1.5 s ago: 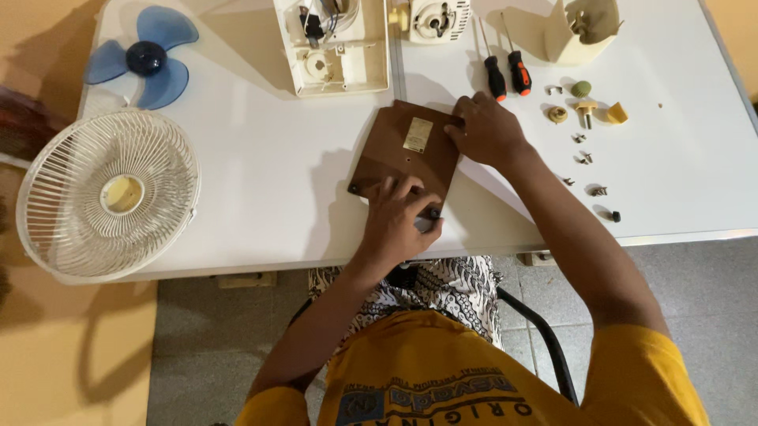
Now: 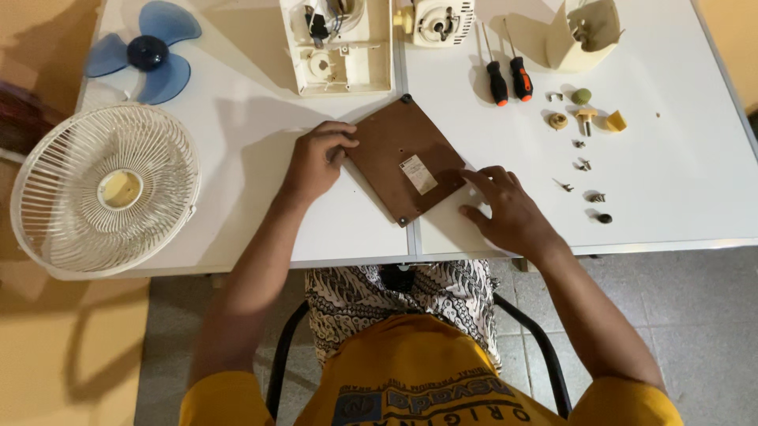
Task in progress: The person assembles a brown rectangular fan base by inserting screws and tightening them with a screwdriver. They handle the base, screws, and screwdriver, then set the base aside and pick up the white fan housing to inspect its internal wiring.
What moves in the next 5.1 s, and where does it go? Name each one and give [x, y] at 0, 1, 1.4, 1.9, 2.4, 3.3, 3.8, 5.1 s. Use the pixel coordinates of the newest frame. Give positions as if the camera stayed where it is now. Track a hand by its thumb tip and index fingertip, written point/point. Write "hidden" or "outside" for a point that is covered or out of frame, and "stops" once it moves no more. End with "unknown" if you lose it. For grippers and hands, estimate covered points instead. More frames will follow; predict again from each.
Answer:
black rubber foot with screw: [604, 218] [604, 218] [604, 218] [610, 208] [493, 182] [444, 195] [436, 202] [422, 190]
left hand: [341, 152]/[353, 143] [492, 203]/[497, 193] [575, 230]/[588, 215] [589, 215]/[591, 203] [491, 192]/[502, 168] [443, 207]/[435, 196] [436, 212]/[431, 203] [418, 198]/[413, 192]
right hand: [465, 210]/[463, 169] [569, 207]/[573, 192] [621, 228]/[635, 217] [612, 219]/[615, 208] [512, 190]/[512, 175] [453, 200]/[452, 190] [446, 210]/[444, 197] [435, 193]/[435, 184]

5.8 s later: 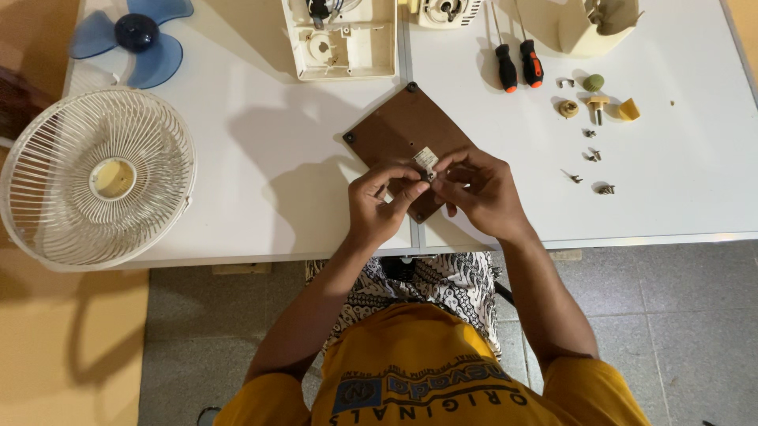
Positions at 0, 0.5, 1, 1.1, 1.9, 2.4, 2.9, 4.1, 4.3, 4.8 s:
black rubber foot with screw: [428, 176] [427, 177] [427, 175] [426, 175] [429, 175] [420, 173] [418, 182] [448, 192] [444, 192] [429, 194]
tiny metal nut: hidden hidden hidden hidden [435, 178] [487, 167] hidden hidden hidden hidden
left hand: [425, 184]/[420, 178] [423, 183]/[418, 178] [425, 186]/[419, 178] [423, 185]/[419, 178] [426, 185]/[422, 178] [419, 184]/[412, 172] [421, 190]/[418, 177] [401, 200]/[402, 182] [407, 183]/[404, 182] [410, 186]/[413, 178]
right hand: [438, 182]/[437, 170] [437, 182]/[436, 173] [436, 185]/[443, 157] [434, 188]/[440, 162] [442, 184]/[441, 173] [492, 170]/[492, 165] [476, 181]/[471, 163] [434, 198]/[440, 184] stops

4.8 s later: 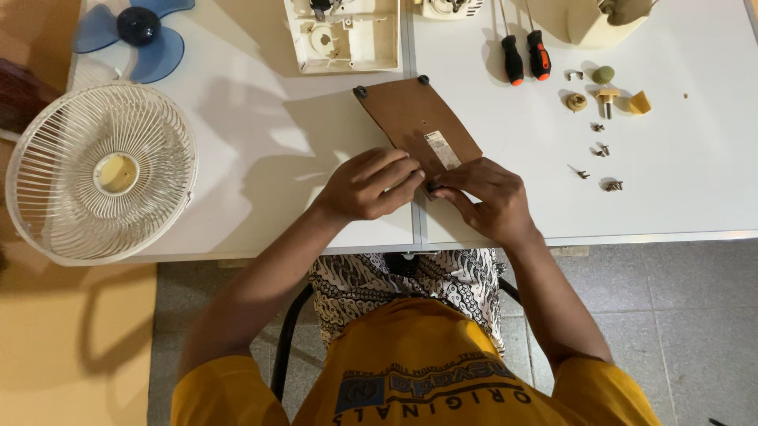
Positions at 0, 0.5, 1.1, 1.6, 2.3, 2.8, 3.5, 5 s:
brown rectangular base plate: [419, 130] [417, 133] [433, 133] [442, 128] [419, 126] [430, 123] [452, 121] [464, 114]
black rubber foot with screw: [432, 188] [434, 189] [439, 183] [423, 176] hidden hidden [438, 159] [446, 158]
left hand: [413, 180]/[416, 172] [412, 180]/[417, 171] [430, 190]/[430, 176] [418, 184]/[412, 170] [397, 163]/[384, 153] [411, 166]/[394, 153] [448, 171]/[430, 156] [452, 168]/[437, 151]
right hand: [436, 191]/[441, 181] [442, 192]/[443, 182] [458, 184]/[447, 176] [434, 166]/[458, 140] [504, 156]/[496, 150] [503, 178]/[502, 171] [461, 171]/[464, 151] [460, 165]/[464, 151]

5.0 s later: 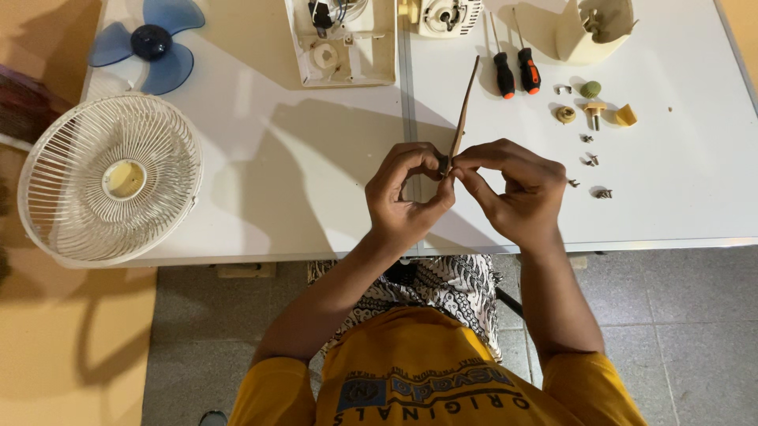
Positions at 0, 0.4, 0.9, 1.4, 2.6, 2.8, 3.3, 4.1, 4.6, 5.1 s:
brown rectangular base plate: [459, 124] [461, 122] [454, 123] [456, 123] [451, 126] [407, 134] [400, 156] stops
black rubber foot with screw: [444, 164] [445, 164] [442, 166] [442, 167] [451, 174] [452, 179] [453, 189] [455, 200] stops
black and orange screwdriver: [503, 70] [503, 70] [503, 70] [503, 70] [503, 70] [503, 70] [503, 70] [535, 55] [500, 150] [501, 150]
left hand: [450, 175]/[436, 158] [450, 175]/[437, 156] [452, 178]/[434, 158] [450, 178]/[434, 160] [447, 177]/[443, 164] [442, 183]/[446, 179] [445, 202]/[448, 201] [450, 213]/[451, 196] [452, 208]/[454, 194] [451, 207]/[453, 194]
right hand: [457, 171]/[460, 158] [459, 156]/[463, 158] [454, 180]/[465, 157] [453, 180]/[462, 157] [490, 146]/[493, 120] [492, 143]/[500, 111] [481, 129]/[487, 115] [530, 62]/[548, 59] [492, 158]/[500, 128] [494, 159]/[503, 131]

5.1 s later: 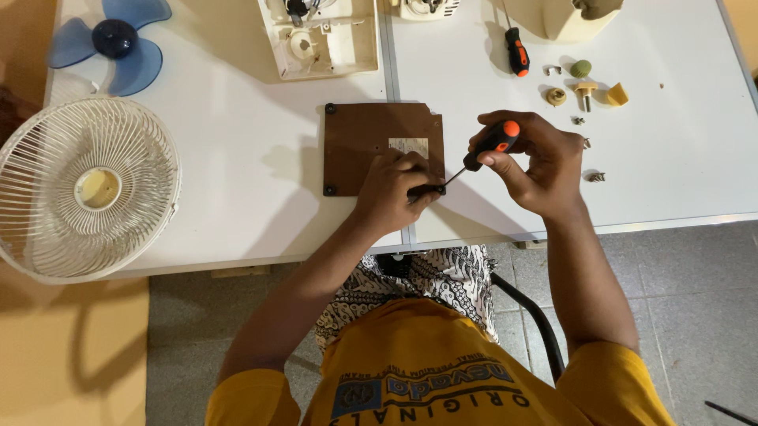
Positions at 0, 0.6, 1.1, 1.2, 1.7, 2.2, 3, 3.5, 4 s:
black and orange screwdriver: [486, 149] [472, 154] [480, 155] [473, 156] [473, 153] [457, 151] [477, 155] [462, 143] [452, 146]
right hand: [479, 150]/[487, 119] [458, 156]/[466, 114] [479, 124]/[482, 120] [476, 139]/[471, 129] [452, 144]/[465, 123] [466, 148]/[460, 117] [465, 147]/[496, 135] [463, 147]/[462, 127] [463, 143]/[469, 93]

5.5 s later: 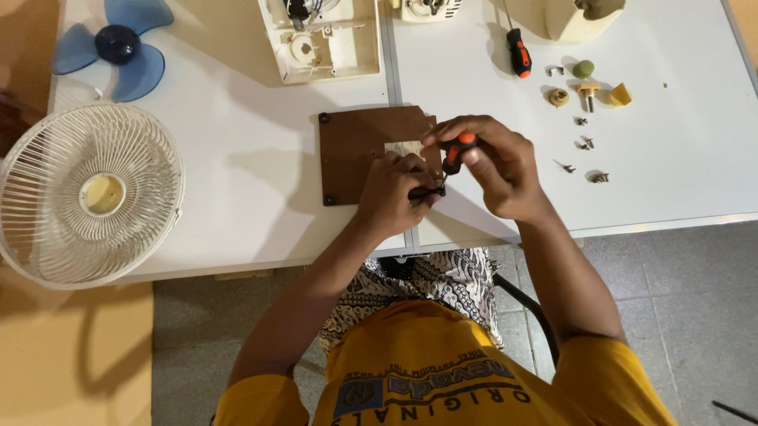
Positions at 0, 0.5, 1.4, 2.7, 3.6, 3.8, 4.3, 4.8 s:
brown rectangular base plate: [379, 155] [379, 155] [379, 155] [379, 155] [379, 155] [379, 155] [378, 158] [377, 113]
black rubber foot with screw: [441, 192] [440, 192] [441, 191] [442, 190] [442, 192] [438, 192] [438, 192] [453, 158]
black and orange screwdriver: [456, 156] [462, 146] [460, 157] [524, 84] [497, 43] [493, 48] stops
left hand: [438, 201]/[435, 189] [438, 200]/[435, 189] [438, 199]/[435, 187] [437, 200]/[431, 191] [437, 200]/[434, 189] [442, 211]/[439, 181] [332, 164]/[298, 151] [308, 131]/[302, 106]
right hand: [466, 151]/[451, 139] [460, 143]/[469, 112] [446, 164]/[471, 142] [511, 91]/[533, 74] [492, 58]/[514, 50] [480, 61]/[507, 56] [434, 145]/[449, 142] [464, 102]/[461, 92]

